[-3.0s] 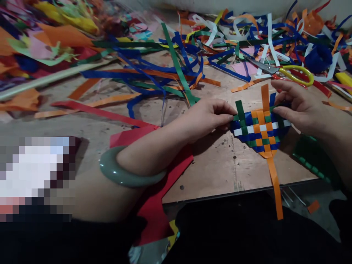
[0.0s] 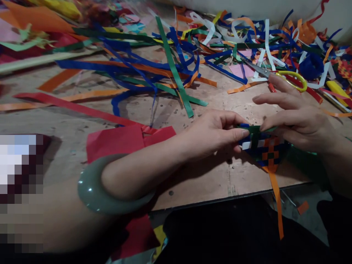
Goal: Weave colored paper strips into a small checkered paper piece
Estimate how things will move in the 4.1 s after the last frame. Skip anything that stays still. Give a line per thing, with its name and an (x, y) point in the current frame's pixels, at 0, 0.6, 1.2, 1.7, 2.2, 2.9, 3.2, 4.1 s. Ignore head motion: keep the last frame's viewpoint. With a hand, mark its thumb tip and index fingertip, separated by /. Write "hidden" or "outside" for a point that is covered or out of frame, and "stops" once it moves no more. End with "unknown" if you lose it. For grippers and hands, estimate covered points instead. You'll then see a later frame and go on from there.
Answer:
multicolored checkered woven paper piece: (268, 147) (267, 147) (265, 151) (265, 150) (265, 150) (265, 155) (265, 148) (261, 158)
left hand: (248, 135)/(250, 134) (248, 137)/(252, 138) (250, 135)/(249, 135) (253, 135)/(247, 136) (252, 137)/(249, 141) (250, 138)/(253, 143) (259, 131)/(251, 133) (251, 140)/(250, 148)
right hand: (261, 127)/(254, 134) (275, 131)/(262, 136) (266, 132)/(261, 136) (266, 132)/(261, 136) (257, 130)/(257, 137) (257, 132)/(252, 139) (261, 128)/(260, 134) (256, 135)/(249, 138)

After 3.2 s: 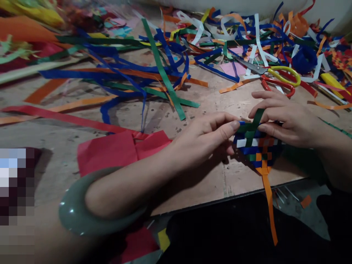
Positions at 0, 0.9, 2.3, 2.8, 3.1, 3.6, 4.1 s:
multicolored checkered woven paper piece: (260, 147) (256, 157) (242, 114) (240, 116) stops
left hand: (252, 130)/(244, 132) (245, 139)/(244, 147) (232, 108)/(236, 112) (228, 120)/(237, 116) (229, 118)/(235, 122) (230, 115)/(233, 122) (229, 116)/(235, 119)
right hand: (255, 126)/(254, 132) (250, 134)/(244, 137) (232, 110)/(239, 112) (235, 109)/(239, 112) (235, 110)/(239, 113) (232, 110)/(238, 114) (238, 107)/(239, 109)

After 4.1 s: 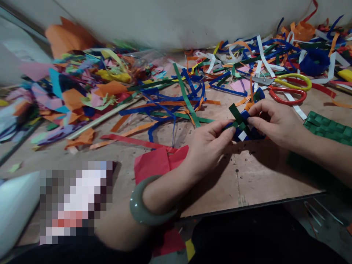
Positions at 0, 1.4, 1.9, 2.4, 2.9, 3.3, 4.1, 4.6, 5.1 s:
multicolored checkered woven paper piece: (247, 127) (250, 124) (250, 123) (250, 125) (261, 135) (260, 149) (263, 147) (259, 136) (240, 117)
left hand: (238, 128)/(245, 130) (236, 130)/(246, 131) (235, 128)/(241, 132) (236, 129)/(241, 134) (240, 129)/(247, 133) (243, 125)/(247, 126) (241, 126)/(240, 134) (249, 133)/(247, 138) (244, 121)/(240, 115)
right hand: (247, 119)/(248, 120) (250, 130)/(244, 135) (256, 124)/(246, 123) (252, 122)/(252, 129) (253, 120)/(249, 117) (253, 127)/(258, 133) (251, 126)/(262, 133) (255, 111)/(255, 112) (243, 139)/(233, 111)

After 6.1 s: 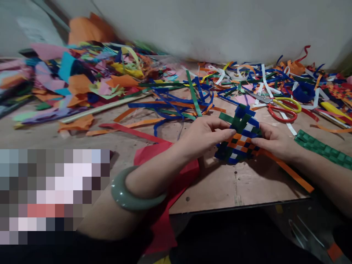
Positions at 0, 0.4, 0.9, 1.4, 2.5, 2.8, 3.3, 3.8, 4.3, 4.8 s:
multicolored checkered woven paper piece: (240, 139) (248, 141) (251, 143) (254, 143) (255, 140) (254, 142) (260, 143) (259, 142) (255, 150) (254, 157)
left hand: (237, 131)/(233, 134) (239, 135)/(238, 140) (242, 141)/(244, 145) (247, 143)/(248, 136) (240, 145)/(251, 150) (244, 146)/(247, 152) (251, 148)/(252, 147) (251, 144)/(253, 146) (253, 141)/(256, 111) (247, 143)/(259, 128)
right hand: (247, 142)/(241, 132) (257, 128)/(252, 114) (255, 126)/(251, 127) (255, 127)/(251, 134) (263, 162)/(263, 163) (260, 161)/(262, 165) (266, 141)/(261, 144) (267, 148)/(255, 141) (259, 136)/(261, 144) (256, 135)/(248, 136)

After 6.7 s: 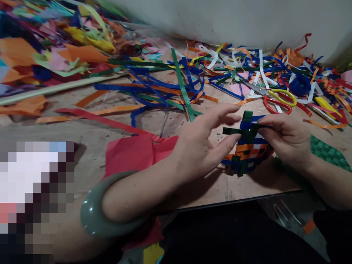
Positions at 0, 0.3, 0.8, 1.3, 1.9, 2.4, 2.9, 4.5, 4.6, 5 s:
multicolored checkered woven paper piece: (249, 147) (260, 133) (249, 134) (247, 128) (246, 119) (242, 116) (246, 146) (251, 170) (250, 169) (249, 172)
left hand: (234, 132)/(242, 115) (247, 148)/(253, 113) (254, 138)/(242, 126) (237, 139)/(232, 130) (226, 114)/(222, 95) (227, 93)/(221, 108) (240, 124)/(230, 135) unknown
right hand: (257, 129)/(249, 126) (264, 128)/(274, 111) (252, 136)/(244, 140) (278, 115)/(268, 108) (256, 109)/(258, 101) (255, 114)/(259, 106) (272, 101)/(262, 107) (245, 137)/(254, 143) (244, 138)/(253, 145) (246, 133)/(234, 129)

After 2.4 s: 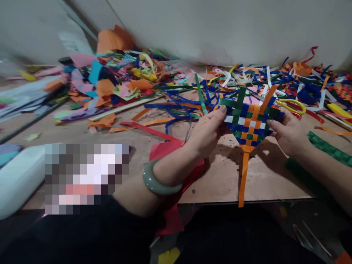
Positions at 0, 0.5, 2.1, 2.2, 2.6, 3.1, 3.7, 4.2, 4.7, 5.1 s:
multicolored checkered woven paper piece: (251, 123) (255, 150) (260, 173) (259, 172) (258, 174) (258, 175) (258, 175) (257, 174) (257, 165) (251, 136)
left hand: (237, 106)/(233, 117) (248, 130)/(240, 140) unknown
right hand: (262, 121)/(267, 114) (276, 109)/(269, 115) (253, 143)/(262, 148) (253, 143)/(261, 149) (255, 138)/(244, 135) (254, 142)/(245, 142) (251, 142)/(241, 134) (249, 141)/(245, 134) (257, 120)/(251, 119) (264, 116)/(261, 109)

